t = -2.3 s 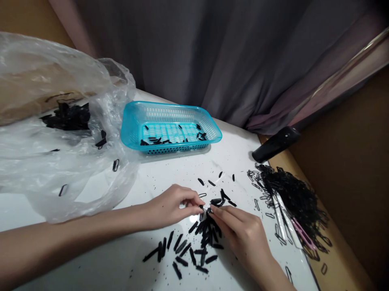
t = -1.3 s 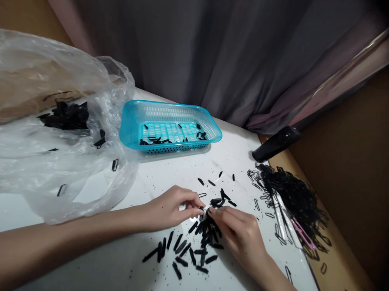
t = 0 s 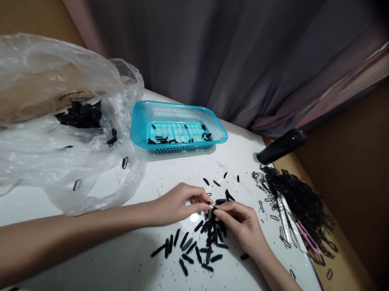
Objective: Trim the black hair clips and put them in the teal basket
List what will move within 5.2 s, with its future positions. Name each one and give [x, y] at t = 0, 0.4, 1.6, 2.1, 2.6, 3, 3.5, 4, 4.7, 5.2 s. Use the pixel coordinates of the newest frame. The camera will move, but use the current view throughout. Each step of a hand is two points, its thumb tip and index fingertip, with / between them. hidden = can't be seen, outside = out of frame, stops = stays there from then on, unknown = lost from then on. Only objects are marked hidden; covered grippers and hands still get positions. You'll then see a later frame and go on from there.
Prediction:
small metal nail clipper: [214, 209] [217, 213] [218, 212] [219, 214] [224, 209] [224, 209] [221, 210] stops
black hair clip: [210, 205] [214, 212] hidden hidden hidden hidden hidden hidden hidden hidden
left hand: [210, 208]/[213, 209] [212, 213]/[215, 214] [207, 190]/[212, 187] [206, 213]/[206, 214] [208, 203]/[206, 206] [205, 204]/[193, 209] [211, 219]/[203, 216] [210, 211]/[212, 215] stops
right hand: [216, 212]/[215, 216] [217, 216]/[217, 219] [225, 217]/[217, 215] [226, 217]/[219, 217] [230, 214]/[223, 208] [230, 214]/[222, 208] [228, 218]/[221, 212] [229, 217]/[220, 211] [228, 218]/[221, 213] [226, 219]/[217, 211]

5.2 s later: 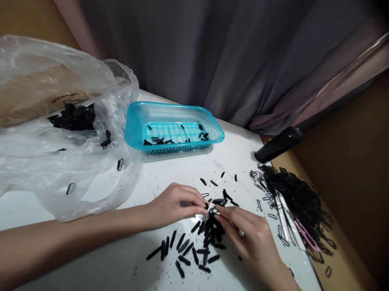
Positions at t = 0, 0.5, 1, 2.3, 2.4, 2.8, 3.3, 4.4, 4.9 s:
small metal nail clipper: [215, 211] [215, 211] [215, 211] [215, 208] [214, 208] [214, 210] [213, 212] [211, 211] [210, 220]
left hand: [207, 213]/[208, 214] [206, 214]/[209, 215] [207, 214]/[209, 215] [207, 212]/[208, 214] [207, 212]/[208, 214] [205, 211]/[202, 217] stops
right hand: [223, 219]/[213, 212] [224, 218]/[214, 215] [223, 219]/[215, 216] [223, 218]/[215, 216] [225, 216]/[216, 212] [222, 218]/[212, 211] [221, 218]/[213, 218] [221, 219]/[214, 220] [217, 229]/[207, 232]

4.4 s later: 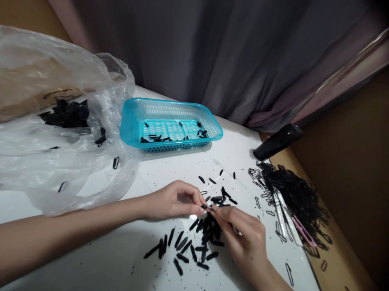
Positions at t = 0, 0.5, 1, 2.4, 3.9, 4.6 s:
small metal nail clipper: [209, 209] [208, 218] [212, 209] [218, 206] [213, 206] [212, 206]
black hair clip: [204, 207] [205, 208] [204, 186] hidden [201, 187] [201, 187]
left hand: [204, 212]/[197, 216] [204, 213]/[197, 216] [202, 191]/[202, 197] [201, 199]/[208, 196] [204, 204]/[212, 202] [206, 207]/[206, 199]
right hand: [220, 217]/[212, 218] [215, 227]/[204, 230] [218, 217]/[212, 211] [223, 213]/[217, 206] [219, 215]/[213, 208] [219, 215]/[213, 207]

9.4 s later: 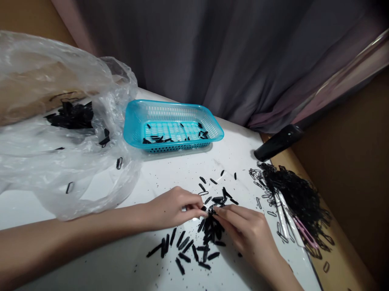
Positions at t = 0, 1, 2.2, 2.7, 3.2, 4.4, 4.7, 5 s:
left hand: [205, 215]/[200, 217] [208, 211]/[203, 216] [208, 212]/[205, 208] [207, 214]/[206, 211] [207, 215]/[204, 212] stops

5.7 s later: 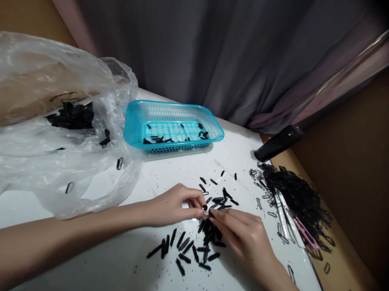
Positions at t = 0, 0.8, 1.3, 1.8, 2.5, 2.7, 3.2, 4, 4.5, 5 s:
right hand: [217, 220]/[209, 222] [216, 219]/[209, 219] [219, 217]/[212, 211] [219, 218]/[211, 211] [219, 218]/[212, 214] [218, 218]/[211, 215] [217, 219]/[210, 215] [217, 220]/[209, 219] [217, 221]/[209, 220] [218, 219]/[212, 227]

